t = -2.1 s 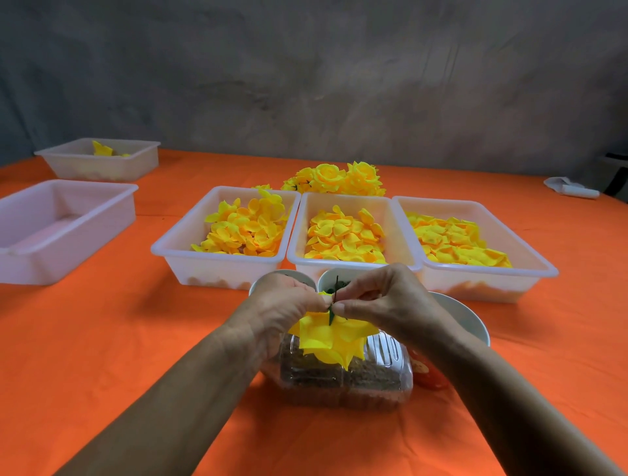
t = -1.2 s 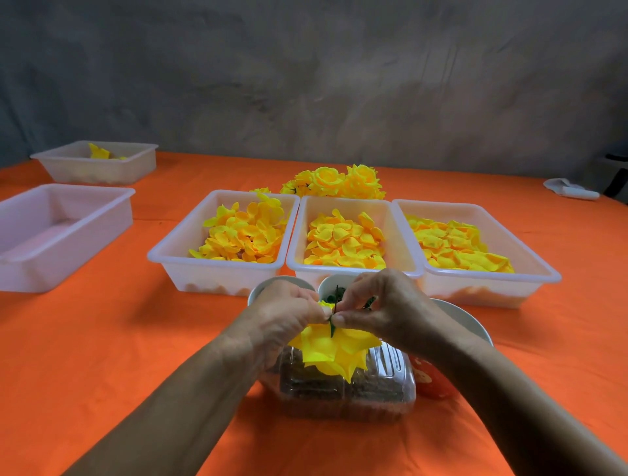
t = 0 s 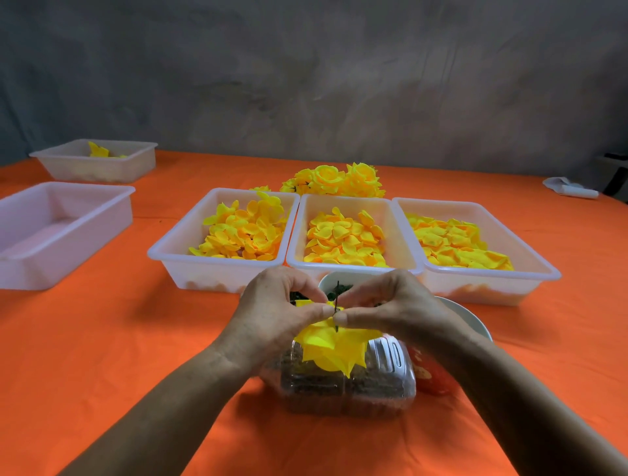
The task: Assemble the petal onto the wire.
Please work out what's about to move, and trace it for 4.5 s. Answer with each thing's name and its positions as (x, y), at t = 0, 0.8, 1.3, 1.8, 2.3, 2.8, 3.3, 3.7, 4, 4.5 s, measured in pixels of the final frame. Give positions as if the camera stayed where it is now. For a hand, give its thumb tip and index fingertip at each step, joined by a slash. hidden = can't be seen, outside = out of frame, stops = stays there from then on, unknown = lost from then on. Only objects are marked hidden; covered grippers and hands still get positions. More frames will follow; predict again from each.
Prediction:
left hand: (335, 308)/(330, 303) (331, 313)/(326, 319) (328, 315)/(325, 318) (325, 315)/(320, 321) (330, 321)/(321, 325) (326, 303)/(319, 304) (342, 319)/(334, 311) (345, 314)/(337, 318) (345, 298)/(339, 303) (344, 297)/(338, 305)
right hand: (327, 322)/(332, 315) (330, 312)/(338, 318) (333, 314)/(345, 317) (337, 315)/(349, 320) (336, 317)/(345, 319) (322, 321)/(323, 316) (320, 321)/(334, 320) (318, 319)/(331, 321) (316, 316)/(330, 317) (323, 313)/(337, 324)

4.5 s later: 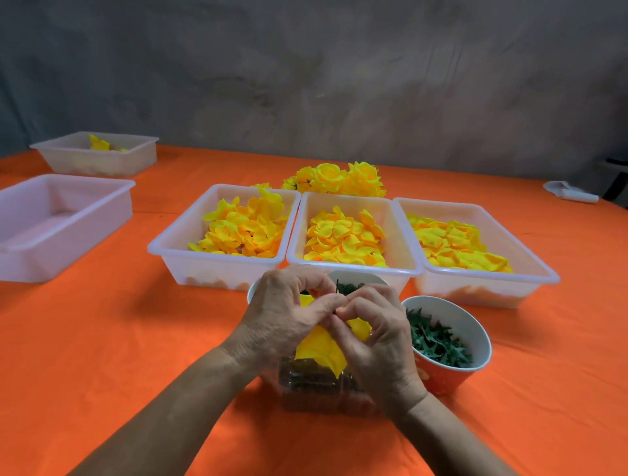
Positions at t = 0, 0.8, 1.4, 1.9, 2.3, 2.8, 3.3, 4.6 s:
right hand: (323, 311)/(336, 322) (325, 309)/(336, 324) (322, 318)/(320, 311) (323, 322)/(326, 316) (317, 326)/(322, 312) (326, 305)/(335, 317) (327, 305)/(336, 320) (325, 310)/(332, 318)

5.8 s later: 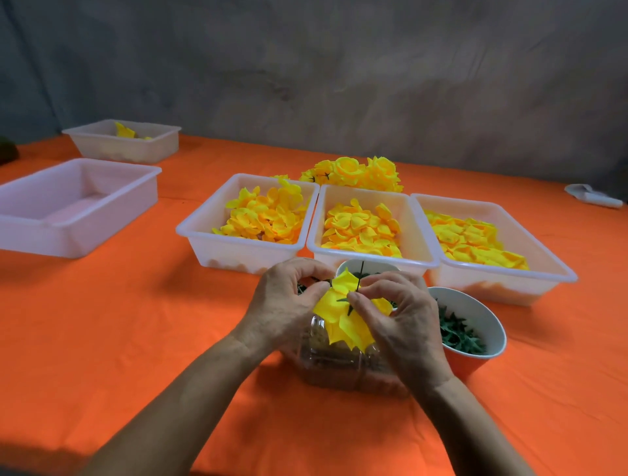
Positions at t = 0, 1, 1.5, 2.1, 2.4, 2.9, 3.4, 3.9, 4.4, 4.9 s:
yellow fabric rose: (346, 314) (411, 218) (441, 203) (413, 212) (407, 218) (415, 206) (430, 208) (408, 223) (424, 216) (418, 214)
left hand: (326, 283)/(340, 277) (363, 297)/(362, 300) (402, 187)/(393, 209) (408, 187)/(402, 195) (381, 201)/(390, 194) (377, 177)/(374, 198) (368, 171)/(367, 182) (387, 204)/(377, 205) (379, 214)/(380, 209) (377, 207)/(363, 217)
right hand: (345, 295)/(351, 298) (422, 209)/(416, 209) (433, 212)/(417, 214) (398, 235)/(391, 235) (394, 244)/(389, 235) (405, 232)/(390, 232) (409, 238)/(402, 231) (385, 246)/(386, 227) (408, 242)/(403, 227) (403, 243)/(401, 226)

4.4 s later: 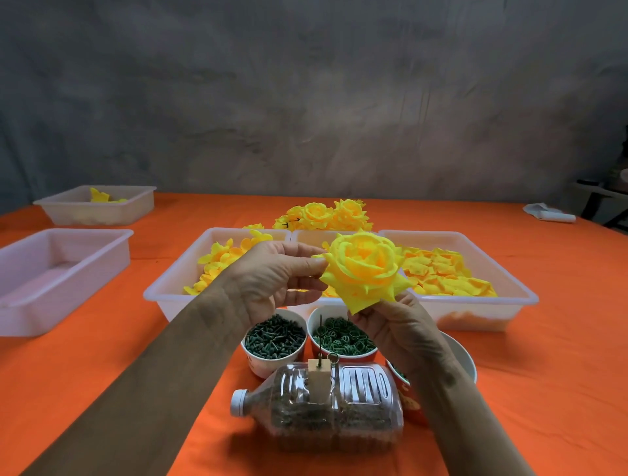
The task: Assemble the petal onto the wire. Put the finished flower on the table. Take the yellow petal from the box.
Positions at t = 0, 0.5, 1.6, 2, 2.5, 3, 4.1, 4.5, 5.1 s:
yellow fabric rose: (363, 269) (359, 266) (337, 268) (338, 246) (313, 208) (303, 215) stops
left hand: (330, 266)/(331, 261) (327, 260)/(316, 270) (319, 259)/(312, 251) (299, 247)/(299, 257) (276, 241)/(280, 246) (238, 241)/(241, 247) (261, 281)/(254, 277) (247, 283)/(251, 279) (255, 269)/(253, 273)
right hand: (360, 290)/(354, 276) (358, 290)/(353, 274) (330, 284)/(324, 277) (336, 268)/(336, 263) (312, 227)/(313, 224) (293, 227)/(291, 226) (264, 259)/(258, 259) (259, 257)/(258, 263) (267, 246)/(263, 250)

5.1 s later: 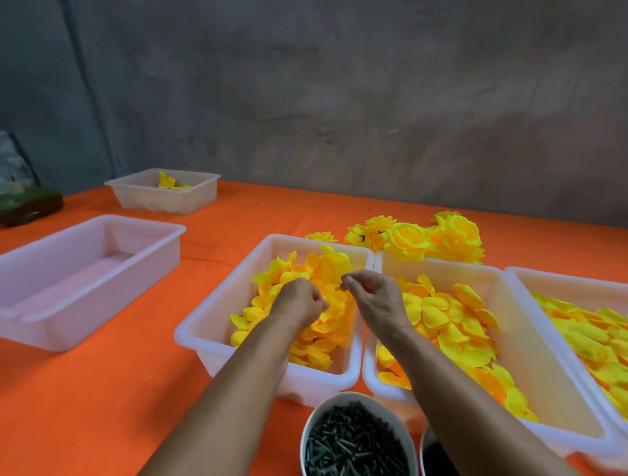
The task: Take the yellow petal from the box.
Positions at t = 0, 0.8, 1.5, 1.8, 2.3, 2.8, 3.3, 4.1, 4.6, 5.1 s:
small yellow petal piece: hidden hidden hidden hidden hidden (323, 270) (337, 270) (342, 294) (329, 321) (327, 326)
left hand: (325, 304)/(321, 307) (335, 300)/(330, 299) (292, 298)/(282, 294) (296, 301)/(295, 295) (294, 280)/(282, 270) (314, 264)/(309, 260) (336, 275)/(329, 262) (336, 293)/(330, 285) (326, 319)/(319, 317) (324, 330)/(320, 328)
right hand: (347, 277)/(339, 280) (338, 295)/(335, 282) (345, 295)/(334, 291) (345, 295)/(334, 291) (345, 295)/(334, 292) (327, 283)/(338, 260) (346, 272)/(347, 263) (386, 256)/(383, 249) (480, 300)/(476, 291) (468, 314)/(464, 312)

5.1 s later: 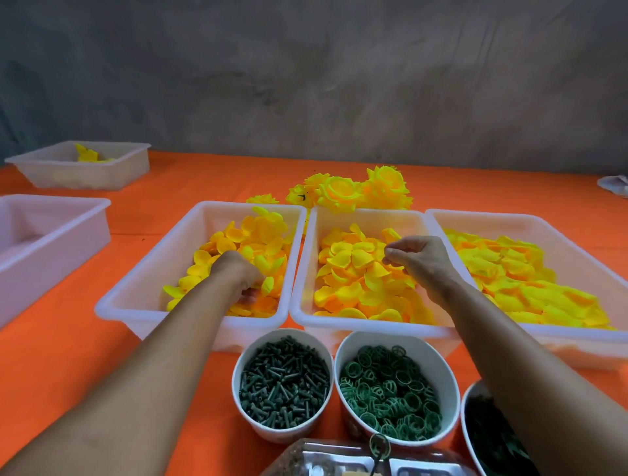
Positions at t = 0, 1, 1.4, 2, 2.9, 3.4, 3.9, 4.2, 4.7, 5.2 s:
yellow petal piece: hidden hidden (393, 250) (355, 261) (334, 248) (340, 253) (366, 235) (357, 246) (364, 260) hidden
yellow petal piece: hidden hidden hidden hidden hidden (382, 251) (384, 260) (381, 259) (373, 277) (359, 289)
left hand: (263, 284)/(257, 282) (288, 226)/(279, 222) (319, 230)/(317, 232) (349, 253)/(334, 256) (328, 238)/(337, 224) (343, 245)/(345, 247) (376, 243)/(375, 242) (368, 254)/(370, 246) (368, 265)/(369, 269) (387, 269)/(369, 246)
right hand: (386, 252)/(383, 250) (371, 293)/(373, 287) (397, 244)/(389, 247) (365, 233)/(350, 252) (384, 289)/(391, 280) (388, 243)/(391, 245) (386, 244)/(388, 240) (384, 242)/(384, 241) (393, 258)/(393, 246) (479, 298)/(470, 277)

